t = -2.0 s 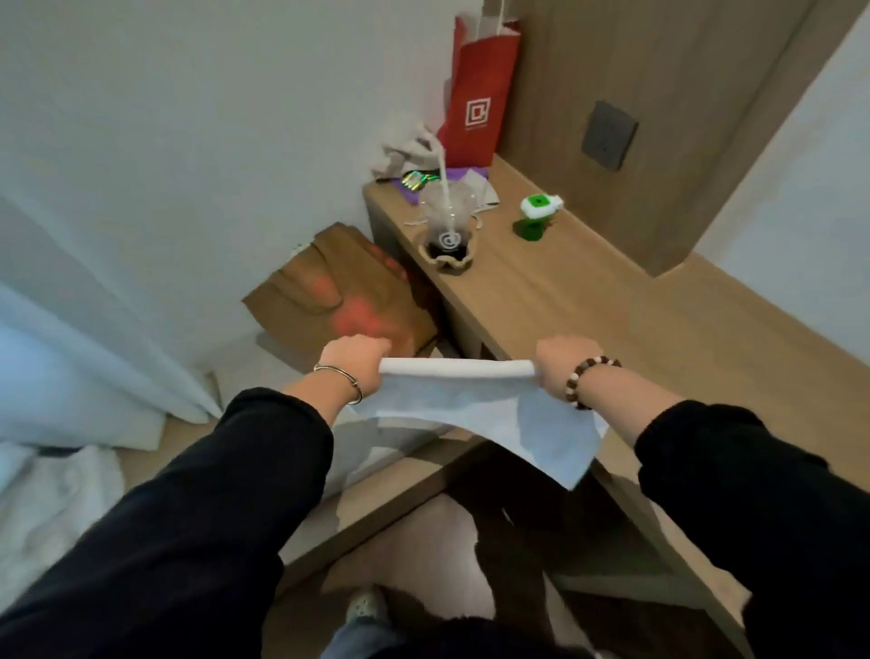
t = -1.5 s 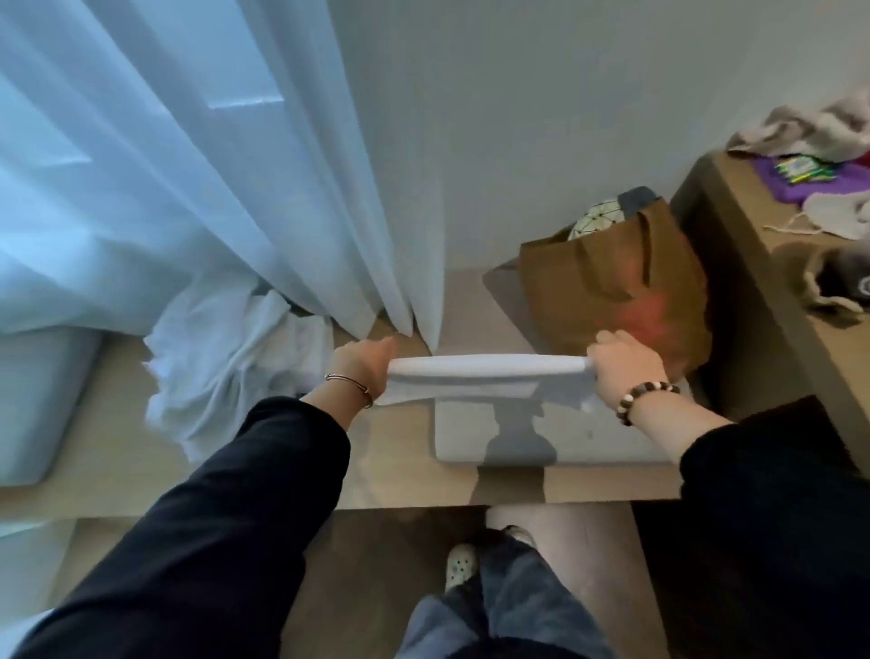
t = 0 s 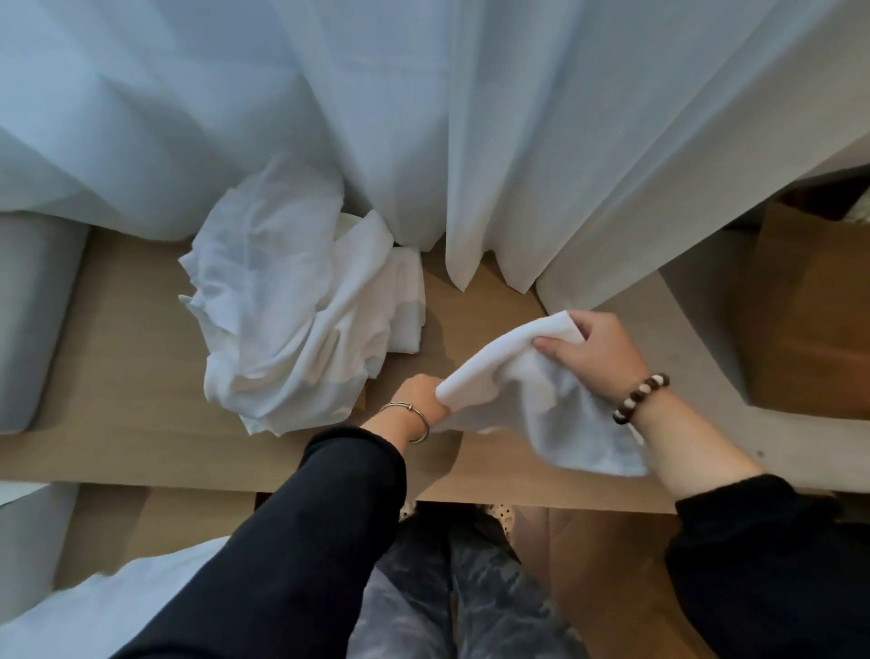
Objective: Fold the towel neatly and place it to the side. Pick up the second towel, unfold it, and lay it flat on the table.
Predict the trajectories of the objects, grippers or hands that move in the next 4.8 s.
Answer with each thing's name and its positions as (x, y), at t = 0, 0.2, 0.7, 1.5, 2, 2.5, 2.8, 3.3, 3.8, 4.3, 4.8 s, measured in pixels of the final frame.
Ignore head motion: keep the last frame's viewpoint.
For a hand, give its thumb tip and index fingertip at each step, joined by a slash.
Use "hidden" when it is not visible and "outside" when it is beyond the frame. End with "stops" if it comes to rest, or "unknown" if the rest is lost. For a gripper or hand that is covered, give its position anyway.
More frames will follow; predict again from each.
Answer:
white towel: (537, 391) (509, 413) (462, 404) (462, 399) (462, 399) (459, 397) (461, 401) (477, 391) stops
white towel: (269, 265) (269, 265) (269, 265) (269, 265) (269, 265) (269, 265) (269, 265) (269, 265) (269, 265) (269, 265) (349, 286)
left hand: (447, 406)/(445, 407) (422, 424)/(414, 418) (438, 411)/(439, 380) (398, 430)/(396, 408) (380, 446)/(376, 447) (371, 441)/(373, 449) (367, 444)/(370, 446) (439, 437)/(432, 402) (370, 359)/(382, 335) (264, 324)/(237, 281) (216, 299)/(236, 278)
right hand: (532, 341)/(538, 345) (540, 327)/(544, 332) (490, 392)/(499, 364) (482, 426)/(483, 390) (470, 421)/(477, 391) (519, 412)/(526, 426) (519, 424)/(515, 429) (485, 415)/(501, 386) (441, 331)/(452, 297) (281, 305)/(321, 274) (294, 270)/(296, 280)

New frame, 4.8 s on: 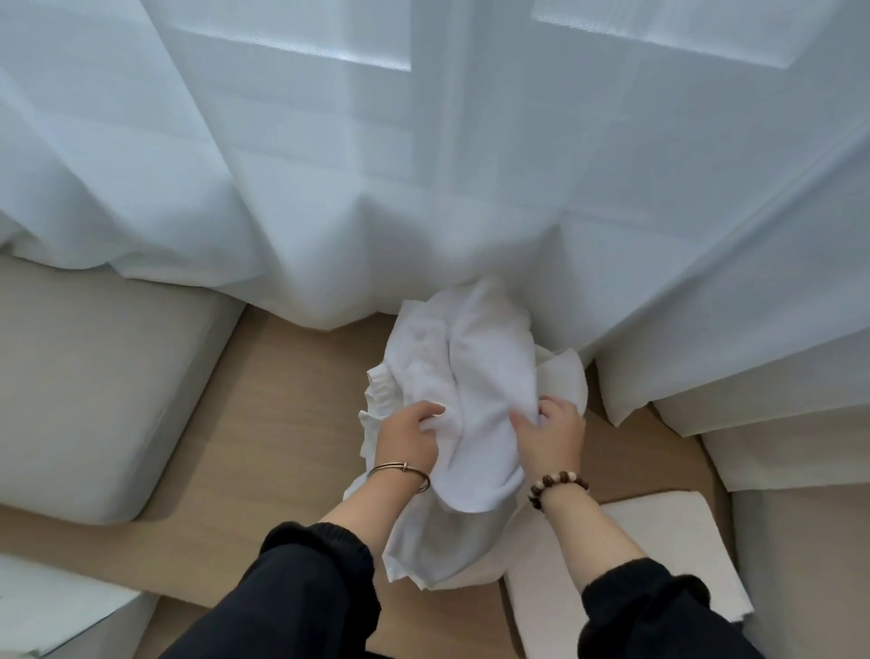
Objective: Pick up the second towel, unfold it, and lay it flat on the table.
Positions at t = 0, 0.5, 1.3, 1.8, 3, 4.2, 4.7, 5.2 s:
white towel: (469, 394) (586, 361) outside hidden hidden hidden hidden hidden
left hand: (418, 430)/(437, 406) (599, 418)/(572, 264) unknown
right hand: (515, 414)/(521, 429) (659, 302)/(649, 324) unknown

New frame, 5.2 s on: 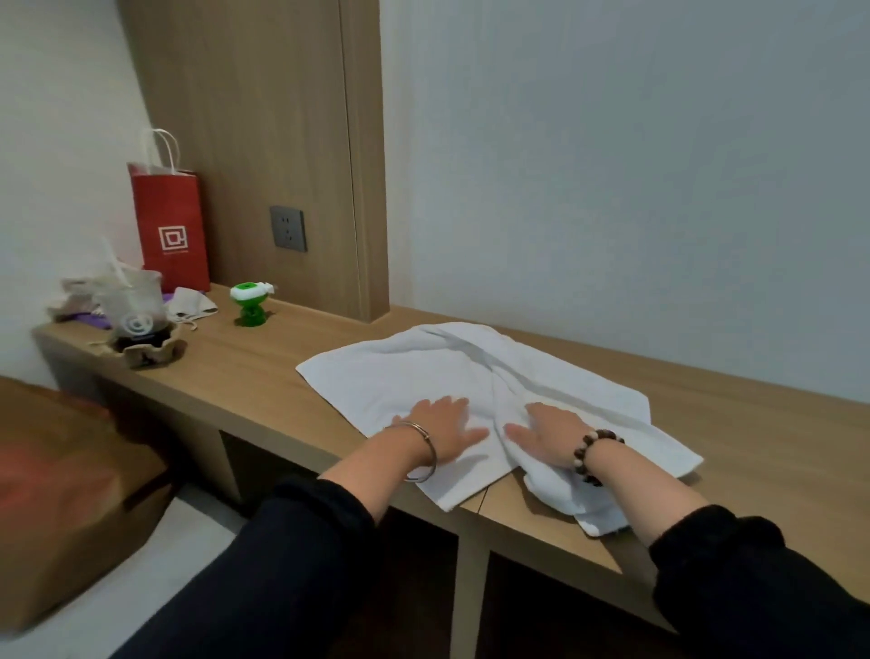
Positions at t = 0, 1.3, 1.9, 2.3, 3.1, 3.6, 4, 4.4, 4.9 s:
white towel: (489, 401) (508, 409) (496, 406) (516, 411) (561, 441) stops
left hand: (482, 432)/(463, 402) (506, 433)/(502, 427) (500, 442)/(514, 420) (485, 416)/(485, 422) (593, 474)/(582, 437) (588, 413)/(576, 384) (591, 416)/(580, 386) (591, 415)/(579, 386) (534, 413)/(540, 403)
right hand: (504, 427)/(527, 409) (626, 379)/(628, 392) (586, 441)/(560, 416) (652, 410)/(641, 398) (628, 423)/(627, 416) (612, 395)/(611, 379) (718, 391)/(743, 383) (764, 414)/(784, 404) (612, 395)/(621, 371)

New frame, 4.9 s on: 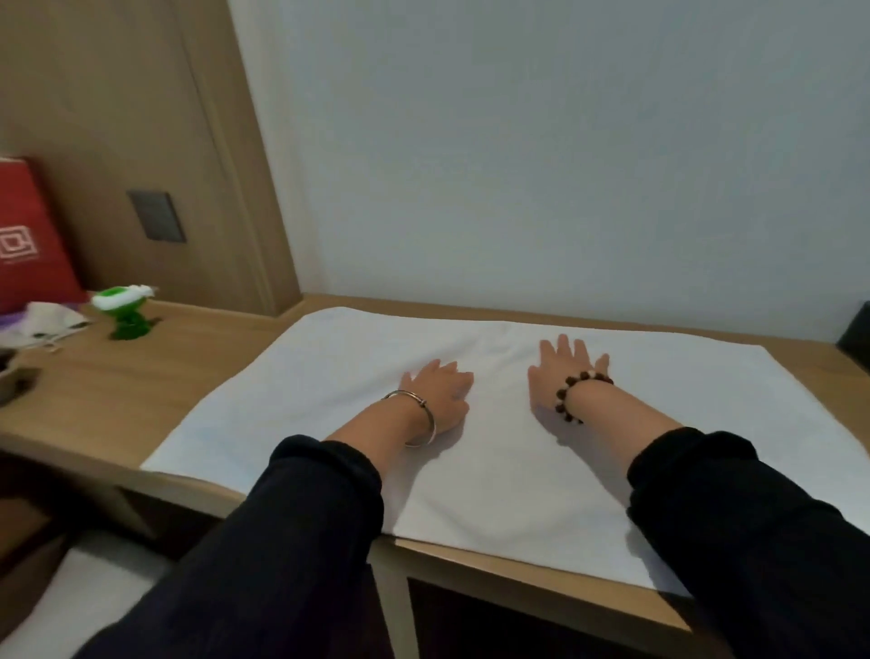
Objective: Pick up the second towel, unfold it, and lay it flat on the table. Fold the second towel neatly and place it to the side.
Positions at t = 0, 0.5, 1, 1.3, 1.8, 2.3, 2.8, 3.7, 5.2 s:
white towel: (503, 421) (503, 421) (503, 421) (503, 421) (503, 421) (464, 410) (516, 425) (540, 539) (527, 524)
left hand: (456, 399)/(465, 385) (289, 418)/(284, 388) (269, 407)/(273, 397) (272, 396)/(267, 373) (269, 403)/(266, 376) (198, 407)/(181, 414) (271, 350)/(267, 358) (386, 429)/(376, 400) (425, 439)/(431, 398)
right hand: (538, 367)/(548, 338) (409, 404)/(419, 376) (366, 357)/(373, 337) (306, 375)/(323, 349) (320, 371)/(330, 342) (349, 425)/(365, 392) (412, 368)/(416, 358) (489, 427)/(510, 466) (566, 331)/(585, 332)

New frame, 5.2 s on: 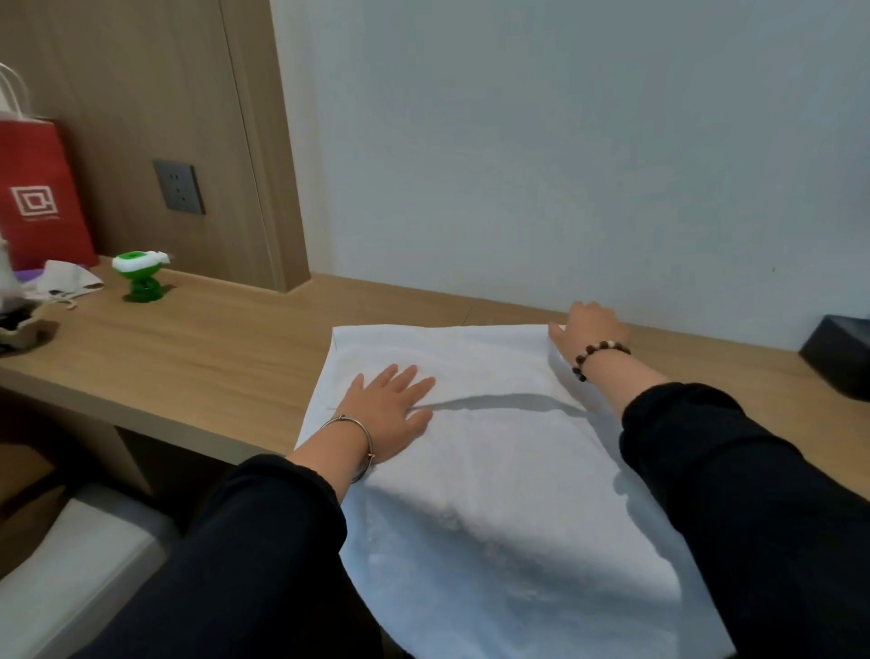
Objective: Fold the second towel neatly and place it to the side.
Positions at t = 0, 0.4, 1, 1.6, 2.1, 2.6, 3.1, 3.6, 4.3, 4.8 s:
white towel: (510, 496) (515, 487) (491, 479) (486, 467) (481, 410) (492, 433) (490, 451) (492, 413) (490, 377) (489, 373)
left hand: (425, 407)/(432, 373) (423, 409)/(430, 373) (401, 397)/(414, 375) (409, 387)/(417, 361) (413, 322)/(427, 313) (378, 279)/(410, 270) (430, 466)/(429, 418) (448, 399)/(441, 367) (409, 353)/(427, 344) (360, 317)/(402, 296)
right hand: (558, 321)/(575, 324) (593, 325)/(589, 340) (471, 383)/(479, 362) (479, 394)/(491, 357) (522, 334)/(509, 315) (603, 290)/(581, 293) (539, 478)/(541, 428) (533, 408)/(537, 374) (578, 352)/(569, 356) (613, 318)/(590, 297)

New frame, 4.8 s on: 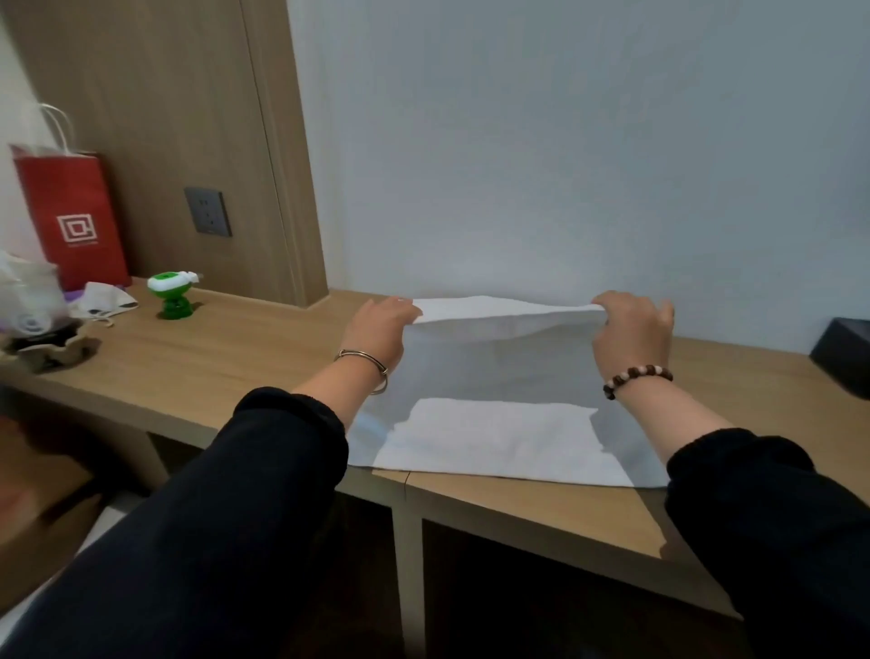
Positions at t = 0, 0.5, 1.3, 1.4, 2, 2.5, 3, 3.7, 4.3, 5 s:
left hand: (380, 328)/(419, 308) (420, 437)/(428, 415) (429, 416)/(435, 397) (427, 417)/(438, 399) (397, 426)/(397, 386) (391, 441)/(390, 403) (392, 443)/(382, 413) (396, 441)/(386, 418) (384, 433)/(389, 432) (419, 442)/(412, 427)
right hand: (621, 324)/(598, 304) (602, 444)/(581, 418) (565, 406)/(549, 395) (509, 424)/(495, 408) (430, 401)/(423, 391) (426, 392)/(427, 402) (405, 418)/(395, 418) (407, 425)/(396, 433) (453, 423)/(448, 428) (463, 446)/(465, 437)

